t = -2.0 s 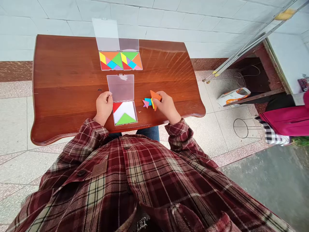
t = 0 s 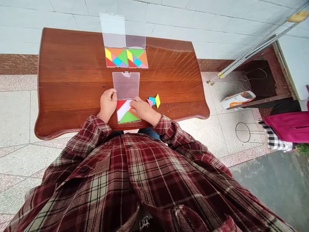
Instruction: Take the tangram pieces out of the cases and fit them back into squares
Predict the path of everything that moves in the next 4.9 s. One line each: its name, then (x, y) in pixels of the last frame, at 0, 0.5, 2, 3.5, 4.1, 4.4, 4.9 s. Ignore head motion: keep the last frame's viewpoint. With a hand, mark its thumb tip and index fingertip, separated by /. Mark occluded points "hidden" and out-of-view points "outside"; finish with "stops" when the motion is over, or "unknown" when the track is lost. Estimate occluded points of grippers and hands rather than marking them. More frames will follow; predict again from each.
yellow parallelogram: (158, 101) (158, 101) (157, 99) (135, 100) (131, 99) (130, 101) (130, 103)
right hand: (133, 109)/(130, 106) (134, 107)/(131, 107) (157, 102)/(158, 99) (138, 102)/(139, 103) (137, 102)/(136, 103) (136, 102)/(134, 104) (135, 103)/(133, 105)

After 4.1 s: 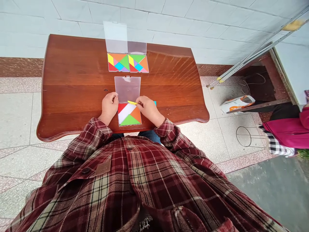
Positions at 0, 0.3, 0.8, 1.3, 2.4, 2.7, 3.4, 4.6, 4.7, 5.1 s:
right hand: (138, 105)/(137, 106) (137, 105)/(135, 107) (136, 106)/(134, 108) (137, 107)/(133, 108) (133, 108)/(133, 106) (139, 105)/(138, 103) (150, 108)/(152, 101) (153, 107)/(153, 105) (154, 107)/(153, 105) (155, 104)/(155, 101)

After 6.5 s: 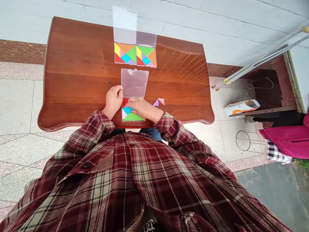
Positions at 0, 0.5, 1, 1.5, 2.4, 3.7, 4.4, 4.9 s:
small pink triangle: (162, 101) (161, 100) (160, 99) (162, 99) (151, 98) (132, 105) stops
right hand: (132, 110)/(126, 109) (146, 102)/(140, 101) (161, 101)/(160, 98) (162, 102)/(162, 100) (149, 96)/(151, 98) (131, 105)/(132, 106) (136, 105)/(134, 106) (153, 104)/(156, 100)

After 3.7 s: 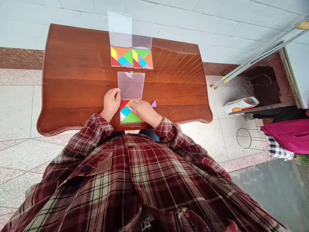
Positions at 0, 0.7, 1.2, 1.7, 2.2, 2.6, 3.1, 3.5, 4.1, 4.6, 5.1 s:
clear plastic tangram case: (131, 99) (131, 99) (131, 99) (131, 99) (131, 99) (131, 99) (131, 99) (128, 95) (113, 84) (90, 51) (96, 48)
large orange triangle: (140, 111) (140, 111) (140, 111) (140, 111) (140, 111) (140, 111) (140, 109) (139, 107) (125, 95) (101, 58) (105, 56)
yellow parallelogram: (130, 102) (130, 102) (130, 102) (130, 102) (130, 102) (130, 102) (130, 102) (132, 99) (117, 88) (94, 53) (100, 51)
blue square tile: (126, 111) (126, 111) (126, 111) (126, 111) (126, 111) (126, 111) (126, 111) (124, 108) (109, 97) (87, 63) (91, 59)
small pink triangle: (130, 107) (131, 108) (131, 108) (131, 108) hidden hidden hidden (129, 104) (114, 94) (92, 61) (97, 59)
small purple triangle: (154, 104) (154, 104) (155, 103) (150, 102) (123, 115) (122, 117) (122, 116) (121, 114) (105, 103) (84, 71) (87, 66)
left hand: (119, 94)/(120, 94) (119, 94)/(120, 94) (118, 94)/(120, 94) (119, 94)/(120, 94) (120, 93)/(120, 95) (120, 93)/(121, 95) (119, 94)/(120, 95) (116, 91)/(117, 91) (98, 81)/(100, 79) (72, 49)/(74, 47) (80, 47)/(83, 45)
right hand: (129, 107)/(130, 108) (134, 107)/(132, 108) (151, 105)/(154, 102) (150, 103)/(150, 103) (126, 115)/(126, 115) (126, 114)/(124, 117) (131, 111)/(128, 112) (147, 113)/(144, 114) (144, 114)/(141, 115) (144, 118)/(141, 119) (145, 118)/(143, 119)

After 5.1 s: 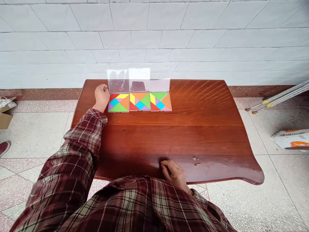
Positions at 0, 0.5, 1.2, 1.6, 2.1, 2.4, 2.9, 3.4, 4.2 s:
clear plastic tangram case: (160, 93) (160, 93) (160, 93) (160, 93) (160, 93) (160, 93) (160, 93) (159, 91) (145, 133)
small purple triangle: (157, 101) (157, 101) (157, 101) (157, 101) (157, 101) (157, 101) (157, 101) (157, 101) (141, 147)
blue square tile: (161, 106) (161, 106) (161, 106) (161, 106) (161, 106) (161, 106) (161, 106) (161, 106) (144, 154)
yellow parallelogram: (153, 99) (153, 99) (153, 99) (153, 99) (153, 99) (153, 99) (153, 99) (153, 99) (136, 143)
left hand: (107, 91)/(110, 89) (111, 96)/(113, 95) (116, 111)/(112, 102) (116, 110)/(112, 104) (116, 109)/(111, 106) (116, 109)/(111, 105) (125, 127)/(123, 120) (144, 149)/(147, 148) (136, 131)/(134, 123)
right hand: (164, 165)/(161, 165) (164, 164)/(161, 164) (163, 164)/(160, 164) (164, 164)/(160, 164) (164, 164)/(160, 164) (163, 163)/(159, 163) (175, 116)/(172, 115) (167, 86)/(167, 86) (157, 129)/(156, 131)

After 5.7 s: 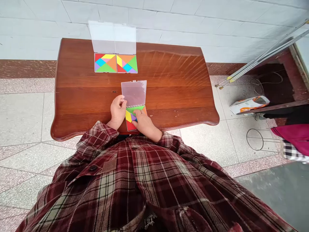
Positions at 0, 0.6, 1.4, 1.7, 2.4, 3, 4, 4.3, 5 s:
clear plastic tangram case: (135, 106) (136, 106) (126, 106) (130, 106) (135, 96) stops
small purple triangle: (133, 117) (134, 117) (129, 116) (131, 115) (130, 110) (152, 99) stops
blue square tile: hidden hidden hidden hidden hidden (138, 112) (138, 109) (158, 95) (159, 95)
yellow parallelogram: (128, 116) (129, 116) (120, 116) (123, 114) (129, 105) (130, 107) (128, 105) stops
left hand: (125, 102)/(124, 98) (125, 103)/(125, 99) (118, 103)/(115, 99) (123, 100)/(119, 97) (125, 93)/(124, 89) (126, 93)/(126, 90) (125, 92)/(124, 88) stops
right hand: (133, 121)/(132, 114) (134, 122)/(133, 118) (130, 119)/(127, 116) (130, 119)/(127, 116) (132, 113)/(132, 111) (155, 99)/(155, 100) (140, 109)/(141, 108) (160, 94)/(161, 94) (129, 109)/(129, 106)

